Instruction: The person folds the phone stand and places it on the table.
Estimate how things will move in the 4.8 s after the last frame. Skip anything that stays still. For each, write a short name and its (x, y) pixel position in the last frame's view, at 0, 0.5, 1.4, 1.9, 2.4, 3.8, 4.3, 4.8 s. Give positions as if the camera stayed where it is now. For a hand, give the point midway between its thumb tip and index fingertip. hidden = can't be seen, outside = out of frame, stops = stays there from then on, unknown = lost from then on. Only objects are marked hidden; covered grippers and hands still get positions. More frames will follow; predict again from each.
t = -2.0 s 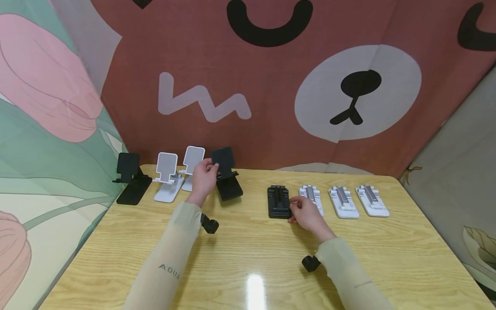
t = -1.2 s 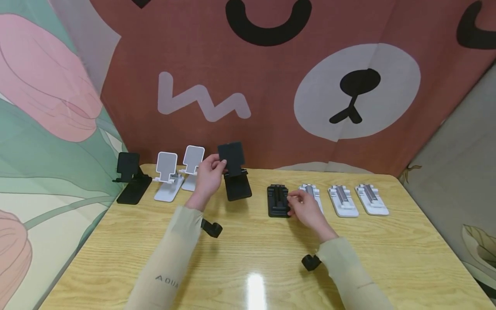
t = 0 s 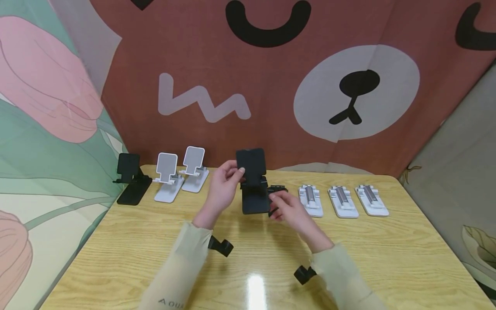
left hand: (246, 167) (250, 170) (255, 168) (257, 168) (256, 170) (253, 170) (242, 158) (246, 160)
right hand: (272, 197) (264, 204) (264, 204) (263, 206) (262, 207) (259, 209) (262, 208) (265, 200)

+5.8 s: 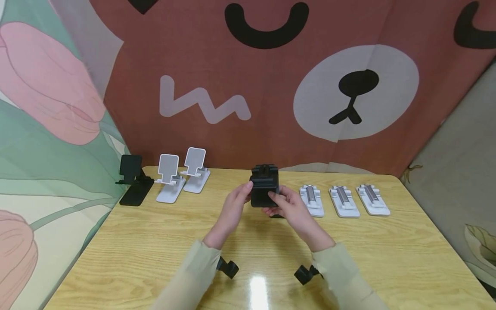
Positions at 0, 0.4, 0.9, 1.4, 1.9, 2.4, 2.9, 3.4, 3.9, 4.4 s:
black phone stand: (265, 185) (265, 186) (263, 185) (265, 186) (266, 185) (271, 188) (286, 186) (312, 185) (343, 189) (371, 198)
left hand: (257, 186) (257, 186) (257, 185) (257, 188) (260, 193) (252, 186) (226, 165) (203, 154) (194, 156) (194, 158)
right hand: (271, 192) (276, 187) (274, 186) (274, 189) (276, 190) (282, 190) (298, 190) (325, 188) (355, 191) (386, 199)

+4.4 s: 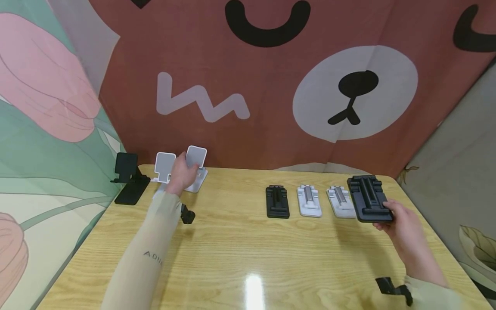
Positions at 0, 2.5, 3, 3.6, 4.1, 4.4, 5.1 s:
black phone stand: (370, 199) hidden (392, 245) stops
white phone stand: (196, 169) (212, 158) (216, 158) (221, 159) (227, 161) (234, 165) (245, 168)
left hand: (191, 157) (204, 151) (209, 150) (214, 150) (220, 152) (227, 155) (237, 158)

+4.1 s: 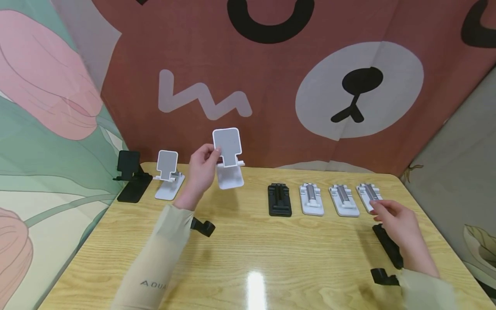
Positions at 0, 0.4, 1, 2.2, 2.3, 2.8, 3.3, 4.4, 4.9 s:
white phone stand: (229, 159) (236, 163) (246, 167) (265, 176) (266, 176) (266, 176) (266, 178) (260, 186) (262, 184)
left hand: (222, 151) (229, 153) (239, 157) (257, 166) (259, 166) (261, 165) (267, 165) (262, 168) (257, 156)
right hand: (376, 202) (351, 194) (318, 190) (272, 197) (271, 197) (272, 196) (272, 199) (265, 207) (268, 203)

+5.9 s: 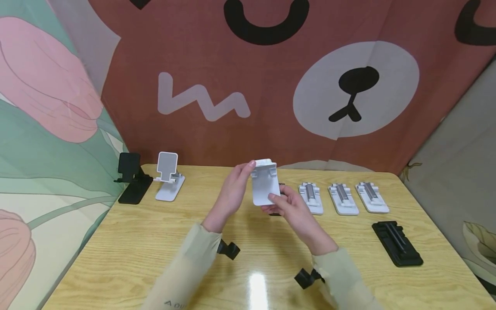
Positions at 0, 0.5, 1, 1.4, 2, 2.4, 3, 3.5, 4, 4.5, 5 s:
white phone stand: (265, 182) (269, 179) (271, 180) (271, 180) (270, 181) (270, 182) (286, 182) (306, 185) (333, 192) (353, 210) (364, 227)
left hand: (254, 163) (263, 180) (266, 182) (266, 185) (267, 191) (267, 192) (243, 177) (216, 162) (187, 152) (164, 152) (160, 163)
right hand: (270, 192) (274, 186) (282, 181) (279, 184) (279, 188) (279, 189) (297, 188) (317, 189) (347, 195) (368, 213) (378, 230)

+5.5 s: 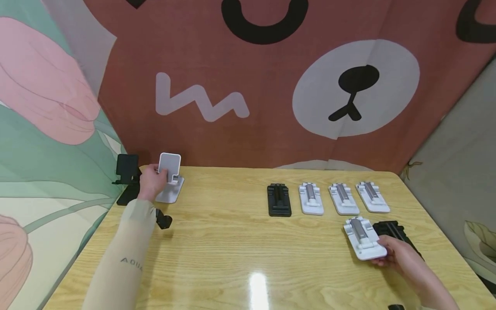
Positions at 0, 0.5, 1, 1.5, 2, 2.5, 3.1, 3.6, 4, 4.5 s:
white phone stand: (170, 177) (178, 179) (190, 176) (196, 172) (202, 169) (210, 168) (223, 170) (235, 173) (244, 176) (255, 181)
left hand: (163, 168) (174, 167) (186, 164) (193, 159) (198, 157) (206, 156) (220, 159) (229, 161) (238, 164) (249, 170)
right hand: (378, 244) (377, 243) (376, 246) (377, 245) (377, 244) (371, 216) (343, 199) (317, 195) (292, 202) (276, 203)

